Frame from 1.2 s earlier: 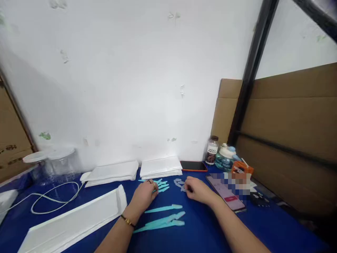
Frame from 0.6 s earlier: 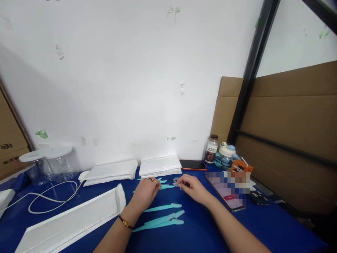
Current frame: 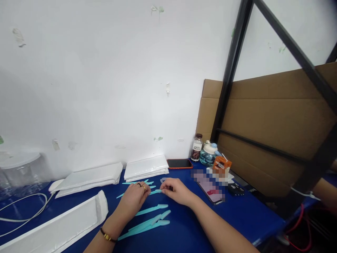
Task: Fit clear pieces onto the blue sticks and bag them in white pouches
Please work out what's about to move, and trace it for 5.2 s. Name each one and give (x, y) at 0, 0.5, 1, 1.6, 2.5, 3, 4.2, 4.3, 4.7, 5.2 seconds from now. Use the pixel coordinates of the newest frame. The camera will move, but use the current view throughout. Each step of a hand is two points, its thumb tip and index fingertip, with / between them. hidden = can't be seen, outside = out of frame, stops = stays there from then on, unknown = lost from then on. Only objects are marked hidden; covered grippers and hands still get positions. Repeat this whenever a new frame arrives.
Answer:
blue stick: (141, 195) (142, 196) (148, 209) stops
blue stick: hidden hidden hidden (142, 195) (143, 195) (143, 199) (144, 205) stops
clear plastic cap: hidden hidden hidden (163, 190) (158, 192) (155, 196) hidden hidden hidden hidden
left hand: (149, 190)/(149, 196) (151, 193)/(150, 201) (141, 195)/(144, 196) (138, 195)/(139, 196) (139, 196)/(139, 197) (142, 199)/(143, 200) (132, 193)/(134, 193) (133, 191)/(134, 194) (135, 191)/(138, 192) (138, 192)/(141, 195)
right hand: (163, 190)/(161, 192) (163, 194)/(161, 195) (177, 179)/(172, 179) (167, 191)/(166, 193) (161, 191)/(160, 194) (158, 195)/(157, 198) (165, 185)/(166, 186) (165, 187)/(165, 187) stops

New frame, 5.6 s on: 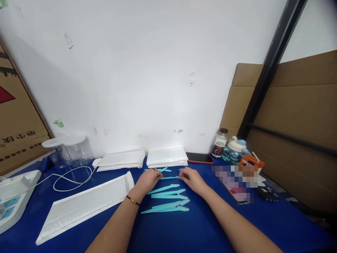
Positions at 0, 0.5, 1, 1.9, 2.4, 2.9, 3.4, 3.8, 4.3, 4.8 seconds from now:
blue stick: hidden hidden (161, 171) (161, 170) (160, 175) (165, 178) hidden hidden hidden hidden
clear plastic cap: hidden hidden hidden (181, 169) (179, 173) (176, 177) hidden hidden hidden hidden
bunch of blue sticks: hidden hidden hidden hidden hidden hidden (172, 193) (175, 181) (176, 178) hidden
left hand: (159, 177)/(162, 179) (162, 181)/(164, 184) (154, 175)/(154, 176) (159, 174)/(161, 171) (154, 176)/(155, 177) (160, 178)/(162, 178) (172, 212)/(172, 178) (167, 189)/(169, 183) (170, 184)/(171, 179) unknown
right hand: (184, 178)/(181, 179) (179, 182)/(177, 183) (188, 174)/(187, 176) (183, 173)/(179, 172) (183, 173)/(181, 175) (180, 176)/(177, 178) (188, 169)/(186, 167) (183, 171)/(178, 170) (179, 161)/(176, 162) (157, 173)/(154, 175)

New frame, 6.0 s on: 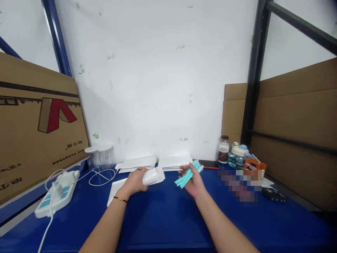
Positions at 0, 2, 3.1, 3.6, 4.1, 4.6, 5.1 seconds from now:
white padded pouch: (136, 184) (164, 171) (174, 152) (176, 158) stops
white padded pouch: (137, 162) (137, 162) (137, 162) (137, 162) (137, 158) (155, 167) (154, 155)
left hand: (146, 188)/(149, 174) (168, 165)/(155, 149) (145, 160)/(159, 159) (139, 172)/(141, 171) (140, 167)/(145, 167) (146, 158)/(153, 154) (152, 146)/(153, 144)
right hand: (189, 163)/(187, 167) (170, 148)/(168, 148) (188, 148)/(187, 151) (154, 167)/(154, 155) (150, 156)/(148, 155) (172, 171)/(171, 169) (173, 169)/(172, 175)

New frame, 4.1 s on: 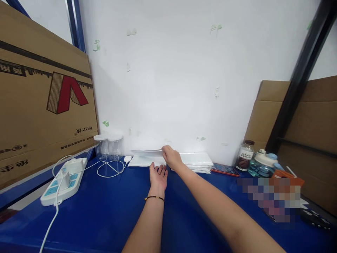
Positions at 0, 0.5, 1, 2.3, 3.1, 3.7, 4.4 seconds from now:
white padded pouch: (148, 153) (172, 166) (175, 153) (144, 180) (151, 181) (145, 180) (143, 178)
bunch of blue sticks: hidden hidden (192, 182) (195, 188) (208, 190) stops
left hand: (154, 163)/(158, 164) (167, 156)/(173, 152) (177, 143)/(175, 140) (157, 190)/(159, 172) (167, 195)/(171, 180) (170, 183)/(170, 166) (182, 174)/(182, 171)
right hand: (165, 153)/(163, 151) (190, 172)/(189, 170) (191, 170)/(189, 177) (202, 173)/(203, 177) (173, 190)/(174, 186) (201, 179)/(203, 180) (213, 177)/(213, 178)

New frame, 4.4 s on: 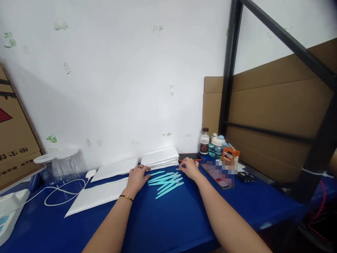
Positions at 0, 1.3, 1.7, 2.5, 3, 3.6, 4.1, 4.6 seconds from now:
blue stick: hidden hidden hidden (161, 175) (153, 173) hidden hidden hidden
left hand: (150, 175)/(151, 171) (152, 177)/(152, 180) (148, 174)/(147, 178) (153, 174)/(152, 177) (145, 173)/(146, 173) (148, 178)/(148, 178) (157, 180)/(156, 181) (157, 179)/(155, 181)
right hand: (179, 169)/(179, 170) (172, 175)/(174, 175) (177, 172)/(177, 171) (173, 174)/(175, 174) (178, 168)/(178, 168) (174, 174)/(175, 174) (179, 182)/(179, 181) (173, 175)/(174, 175)

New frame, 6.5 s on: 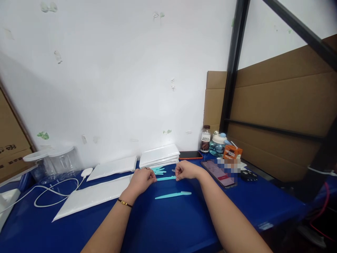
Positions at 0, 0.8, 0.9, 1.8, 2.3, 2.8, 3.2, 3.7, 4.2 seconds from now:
blue stick: (165, 179) (156, 179) hidden hidden hidden hidden hidden hidden hidden
blue stick: (173, 195) (171, 190) (169, 186) (155, 181) (155, 181) (155, 181) (155, 181) (156, 180) (158, 182)
blue stick: hidden hidden hidden (152, 167) (151, 168) (153, 168) (157, 173) (159, 195) (159, 195)
clear plastic cap: hidden hidden hidden (167, 160) (165, 163) (165, 163) (164, 171) (172, 193) (172, 193)
left hand: (154, 180)/(153, 181) (165, 191)/(163, 192) (162, 187)/(160, 188) (149, 168)/(150, 171) (149, 168)/(149, 170) (150, 168)/(150, 170) (154, 176)/(153, 178) (153, 182)/(154, 180) (154, 184)/(154, 184)
right hand: (179, 181)/(179, 179) (182, 194)/(181, 191) (181, 189)/(180, 187) (169, 161)/(169, 160) (167, 163)/(167, 162) (167, 164)/(166, 163) (164, 174)/(164, 172) (185, 179)/(182, 178) (183, 178)/(179, 176)

